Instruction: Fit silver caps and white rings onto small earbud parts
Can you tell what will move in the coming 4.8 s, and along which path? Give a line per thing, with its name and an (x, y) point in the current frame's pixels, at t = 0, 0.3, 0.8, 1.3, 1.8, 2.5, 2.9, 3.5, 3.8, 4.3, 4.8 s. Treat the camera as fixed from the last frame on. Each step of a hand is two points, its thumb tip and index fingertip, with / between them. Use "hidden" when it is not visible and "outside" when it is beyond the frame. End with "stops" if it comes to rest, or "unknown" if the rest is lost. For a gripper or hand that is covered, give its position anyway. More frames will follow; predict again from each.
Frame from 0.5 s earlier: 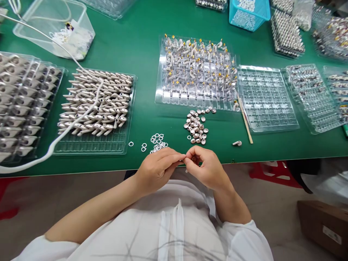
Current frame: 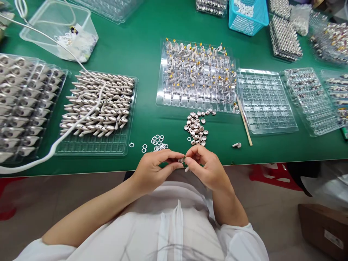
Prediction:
right hand: (186, 160)/(187, 160) (187, 160)/(186, 157) (187, 163)/(188, 164) (188, 161)/(189, 165) (188, 163)/(187, 167) (187, 163)/(190, 165) (189, 163)/(187, 168) (188, 165)/(186, 170) (187, 167)/(184, 170) (189, 169)/(184, 172) (189, 163)/(191, 168)

